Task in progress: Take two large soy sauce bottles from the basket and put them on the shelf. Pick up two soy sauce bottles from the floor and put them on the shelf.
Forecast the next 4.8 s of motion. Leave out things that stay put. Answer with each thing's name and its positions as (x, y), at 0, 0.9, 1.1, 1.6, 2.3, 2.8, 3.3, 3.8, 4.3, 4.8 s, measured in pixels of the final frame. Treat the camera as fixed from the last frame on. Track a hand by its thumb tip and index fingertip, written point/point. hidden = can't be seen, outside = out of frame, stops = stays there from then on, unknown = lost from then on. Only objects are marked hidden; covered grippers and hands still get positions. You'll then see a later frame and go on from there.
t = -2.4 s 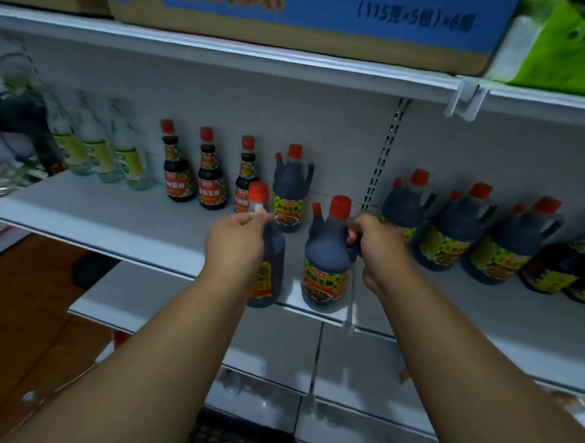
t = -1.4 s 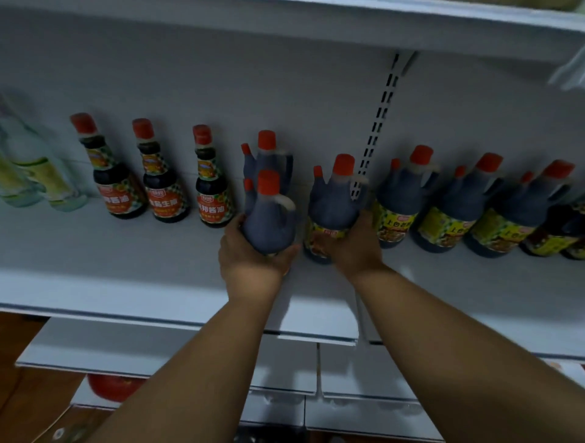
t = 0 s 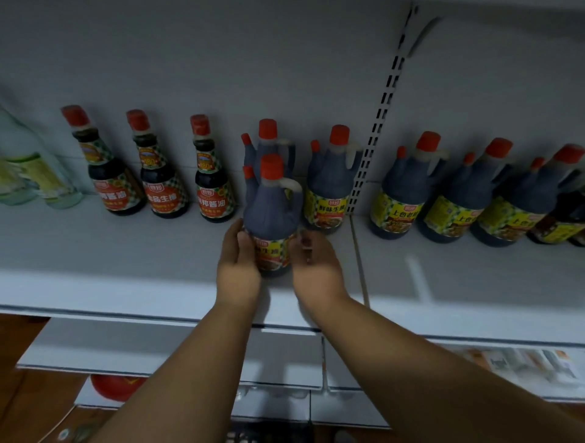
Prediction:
large soy sauce jug with red cap: (271, 219) (261, 216) (262, 217) (252, 230) (252, 230) (258, 218) stops
left hand: (244, 233)/(243, 220) (240, 244)/(238, 229) (240, 251)/(235, 230) (203, 320)/(206, 292) (236, 298)/(230, 259) (242, 264)/(247, 231) (179, 363)/(180, 307) outside outside outside
right hand: (294, 241)/(298, 237) (286, 228)/(282, 223) (284, 235)/(283, 227) (244, 305)/(257, 276) (290, 280)/(307, 253) (269, 261)/(275, 227) (222, 332)/(240, 288) outside outside outside

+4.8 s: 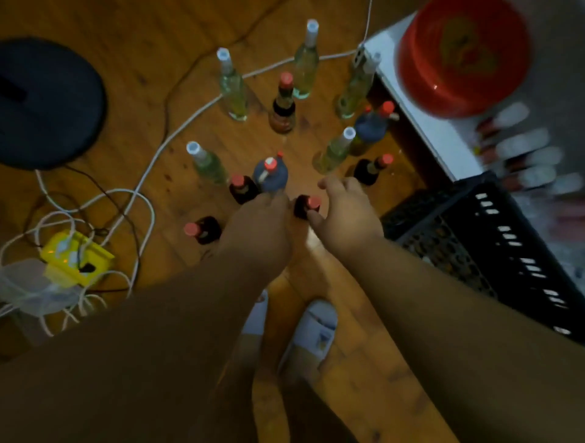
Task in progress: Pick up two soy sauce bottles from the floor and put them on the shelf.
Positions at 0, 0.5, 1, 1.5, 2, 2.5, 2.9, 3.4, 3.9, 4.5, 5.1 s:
small soy sauce bottle with yellow label: (243, 189) (243, 189) (249, 187) (229, 187) hidden hidden hidden hidden hidden hidden hidden
small soy sauce bottle with yellow label: (305, 206) (303, 206) (266, 207) (265, 196) hidden hidden hidden hidden hidden hidden hidden
left hand: (289, 218)/(290, 204) (278, 233)/(281, 219) (245, 192)/(240, 169) (215, 174)/(217, 160) unknown
right hand: (309, 210)/(320, 186) (302, 206)/(304, 200) (266, 200)/(267, 190) (265, 181)/(266, 157) unknown

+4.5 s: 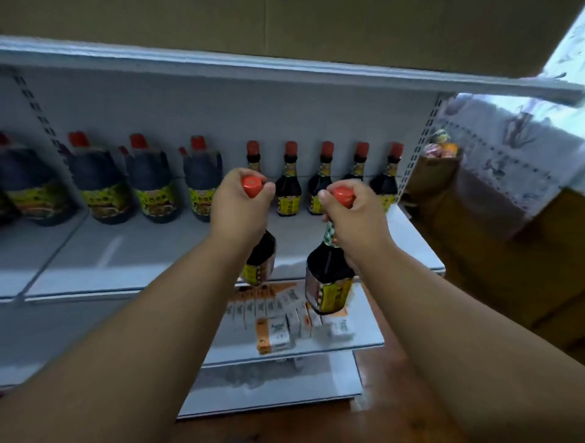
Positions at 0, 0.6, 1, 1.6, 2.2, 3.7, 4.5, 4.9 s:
small soy sauce bottle with yellow label: (260, 250) (254, 231) (258, 225) (259, 217) (255, 214) stops
small soy sauce bottle with yellow label: (330, 267) (293, 223) (291, 214) (291, 204) (299, 181) (298, 211) (294, 214) (293, 212)
left hand: (271, 178)/(260, 175) (258, 184)/(250, 174) (269, 185)/(264, 183) (268, 176)/(263, 178) (238, 227)/(236, 213) (297, 242)/(290, 223) (298, 239)/(288, 215) (295, 240)/(287, 218)
right hand: (320, 189)/(327, 188) (294, 185)/(298, 179) (287, 181)/(295, 181) (285, 175)/(297, 176) (254, 192)/(264, 178) (305, 195)/(317, 194) (294, 193)/(301, 193) (300, 202)/(310, 197)

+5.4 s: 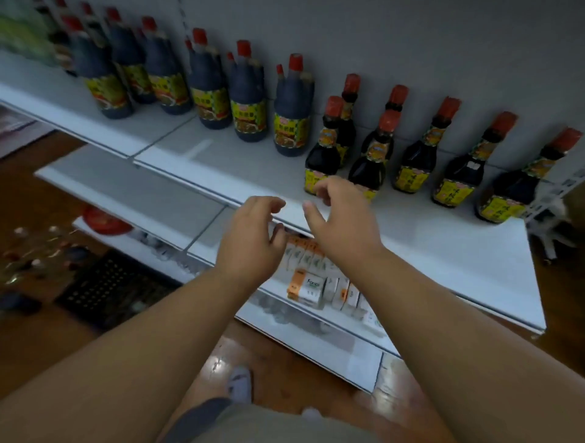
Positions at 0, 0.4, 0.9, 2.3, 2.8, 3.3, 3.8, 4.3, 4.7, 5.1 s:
small soy sauce bottle with yellow label: hidden outside outside outside outside (36, 300) (53, 291) (2, 272) outside outside
small soy sauce bottle with yellow label: hidden hidden (83, 272) (83, 272) (83, 272) (83, 272) (79, 275) (32, 263) outside outside
left hand: (280, 225)/(281, 204) outside outside outside unknown
right hand: (306, 202)/(314, 193) outside/(10, 235) outside outside outside (32, 286)/(38, 281) (61, 268)/(66, 263) (11, 249)/(15, 249) outside outside

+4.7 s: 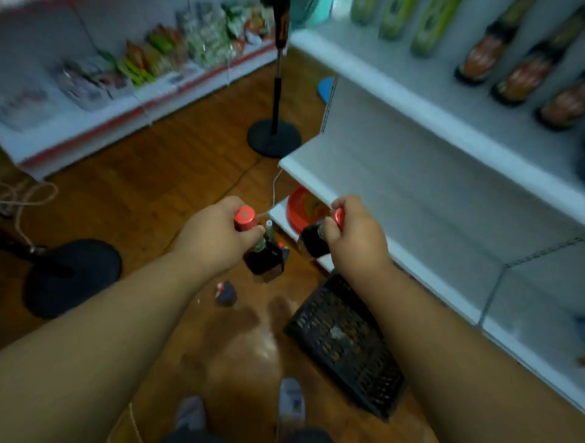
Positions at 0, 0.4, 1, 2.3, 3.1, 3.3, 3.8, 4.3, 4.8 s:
small soy sauce bottle with yellow label: (261, 252) (230, 254) outside hidden outside outside outside outside outside
small soy sauce bottle with yellow label: (317, 237) (382, 291) outside hidden outside outside outside outside outside
left hand: (264, 226)/(251, 219) (260, 72)/(269, 101) unknown
right hand: (329, 218)/(332, 205) (580, 153)/(533, 189) unknown

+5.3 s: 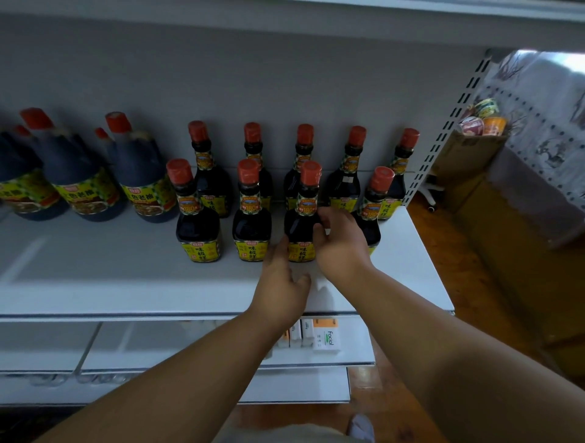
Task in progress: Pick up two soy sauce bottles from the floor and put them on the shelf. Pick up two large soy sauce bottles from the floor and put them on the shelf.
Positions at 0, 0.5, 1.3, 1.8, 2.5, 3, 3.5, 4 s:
small soy sauce bottle with yellow label: (367, 217) (367, 217) (362, 221) (363, 223) (402, 242) hidden hidden hidden
left hand: (301, 273)/(292, 232) (307, 276)/(298, 242) (354, 268)/(344, 228) (355, 270)/(346, 228) (303, 346)/(293, 312) unknown
right hand: (317, 222)/(311, 215) (328, 237)/(324, 226) (356, 209)/(365, 202) (358, 209)/(368, 204) (317, 301)/(311, 281) unknown

